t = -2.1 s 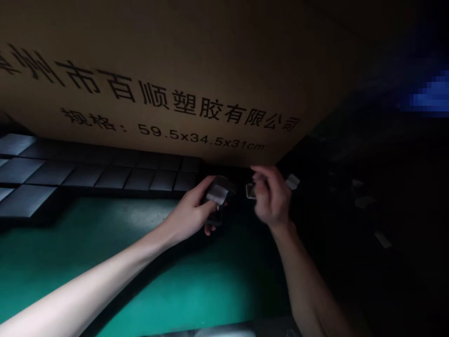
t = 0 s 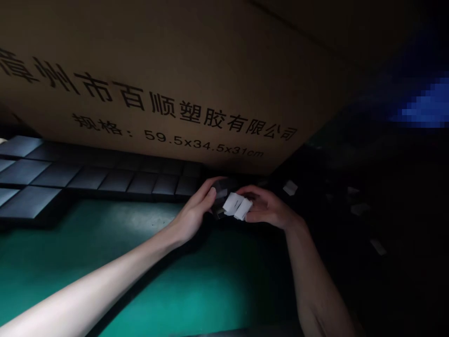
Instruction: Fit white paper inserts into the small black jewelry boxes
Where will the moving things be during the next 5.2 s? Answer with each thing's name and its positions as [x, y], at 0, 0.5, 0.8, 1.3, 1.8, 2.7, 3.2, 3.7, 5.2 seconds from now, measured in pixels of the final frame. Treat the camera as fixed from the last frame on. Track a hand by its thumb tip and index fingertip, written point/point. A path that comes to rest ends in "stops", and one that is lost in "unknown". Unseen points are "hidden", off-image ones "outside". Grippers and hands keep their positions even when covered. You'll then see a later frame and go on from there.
white paper insert: [243, 209] [240, 205] [239, 207] [240, 210] [240, 202] [239, 202] [234, 203] [234, 200] [225, 205]
left hand: [216, 187]/[226, 180] [217, 187]/[225, 179] [216, 184]/[223, 177] [216, 185]/[225, 178] [214, 185]/[224, 177] [215, 185]/[224, 178] [221, 187]/[227, 180] [226, 194]/[227, 178] [220, 207]/[228, 182]
right hand: [244, 220]/[237, 195] [242, 212]/[232, 190] [242, 214]/[235, 190] [243, 219]/[234, 198] [241, 203]/[237, 191] [239, 200]/[235, 196] [236, 201]/[232, 199] [237, 198]/[232, 195] [229, 207]/[229, 201]

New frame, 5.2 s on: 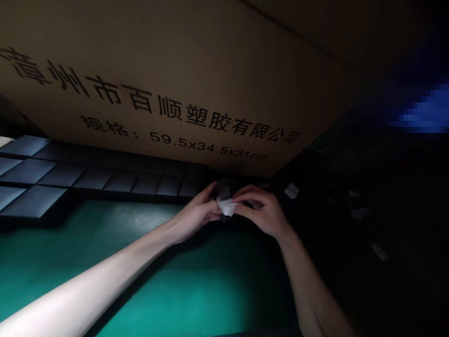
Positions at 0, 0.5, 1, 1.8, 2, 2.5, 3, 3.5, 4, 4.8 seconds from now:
small black jewelry box: [224, 198] [220, 190] [221, 193] [221, 192] [223, 193] [220, 192] [224, 191] [232, 203] [230, 200] [230, 198]
white paper insert: [228, 207] [225, 201] [226, 199] [223, 197] [224, 199] [230, 195] hidden hidden hidden hidden
left hand: [223, 209]/[230, 184] [224, 210]/[225, 174] [226, 201]/[224, 174] [225, 206]/[223, 171] [224, 208]/[226, 173] [231, 206]/[220, 166] [221, 204]/[228, 172] [204, 213]/[242, 185] [210, 212]/[238, 181] [214, 209]/[236, 179]
right hand: [232, 209]/[232, 204] [230, 201]/[227, 197] [232, 199]/[230, 195] [226, 205]/[228, 191] [225, 209]/[228, 194] [225, 202]/[229, 189] [229, 197]/[231, 187] [232, 198]/[235, 191] stops

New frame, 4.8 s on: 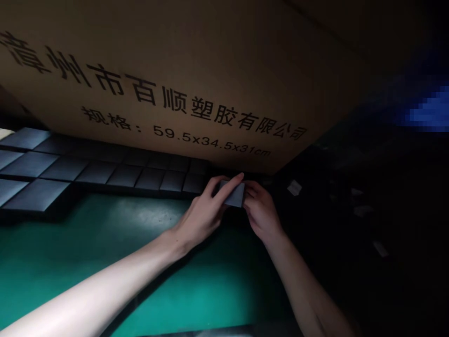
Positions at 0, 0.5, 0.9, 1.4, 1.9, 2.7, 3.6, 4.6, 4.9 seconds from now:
small black jewelry box: [234, 194] [236, 195] [233, 192] [228, 188] [230, 195] [223, 187] [226, 184] [237, 208] [237, 205]
left hand: [217, 205]/[240, 174] [209, 208]/[246, 178] [219, 203]/[239, 173] [227, 198]/[236, 169] [222, 203]/[239, 178] [236, 201]/[232, 172] [236, 194]/[231, 178] [247, 209]/[245, 204] [246, 207]/[241, 202]
right hand: [234, 195]/[239, 185] [237, 196]/[237, 185] [232, 196]/[236, 187] [232, 193]/[235, 184] [236, 189]/[236, 188] [234, 191]/[233, 188] [242, 186]/[241, 187] [343, 194]/[346, 188] [331, 190]/[333, 189]

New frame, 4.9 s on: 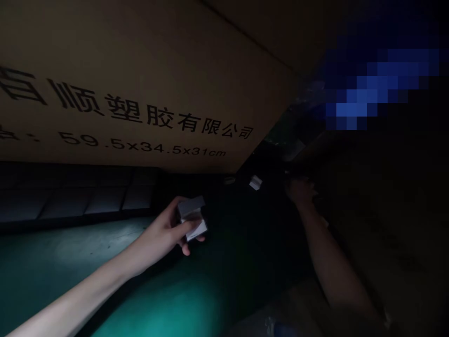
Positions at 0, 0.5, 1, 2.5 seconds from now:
small black jewelry box: [193, 217] [190, 215] [193, 226] [193, 228]
white paper insert: hidden [281, 177] [204, 208] [195, 215]
left hand: [202, 218]/[199, 212] [202, 218]/[197, 204] [204, 246]/[198, 205] [206, 246]/[197, 202]
right hand: [287, 182]/[288, 182] [284, 179]/[282, 173] [208, 210]/[212, 203] [209, 214]/[198, 216]

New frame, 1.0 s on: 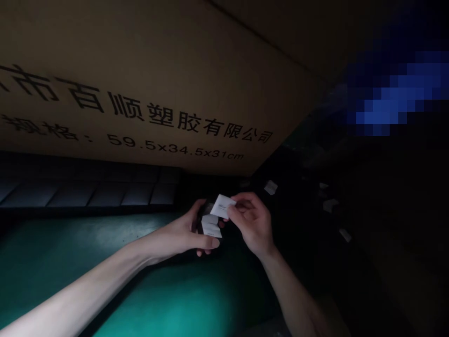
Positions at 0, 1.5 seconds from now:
white paper insert: [223, 207] [212, 213]
right hand: [226, 209]/[230, 202] [226, 213]/[216, 214]

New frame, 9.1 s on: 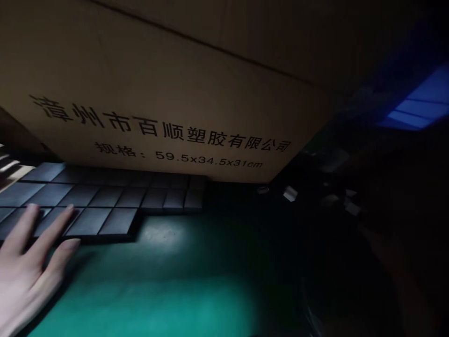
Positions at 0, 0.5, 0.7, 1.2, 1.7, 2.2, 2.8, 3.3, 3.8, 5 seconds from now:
small black jewelry box: hidden [354, 236] [353, 240] [253, 221] [242, 219] [236, 232] [236, 233] [239, 233] [249, 247] [150, 227]

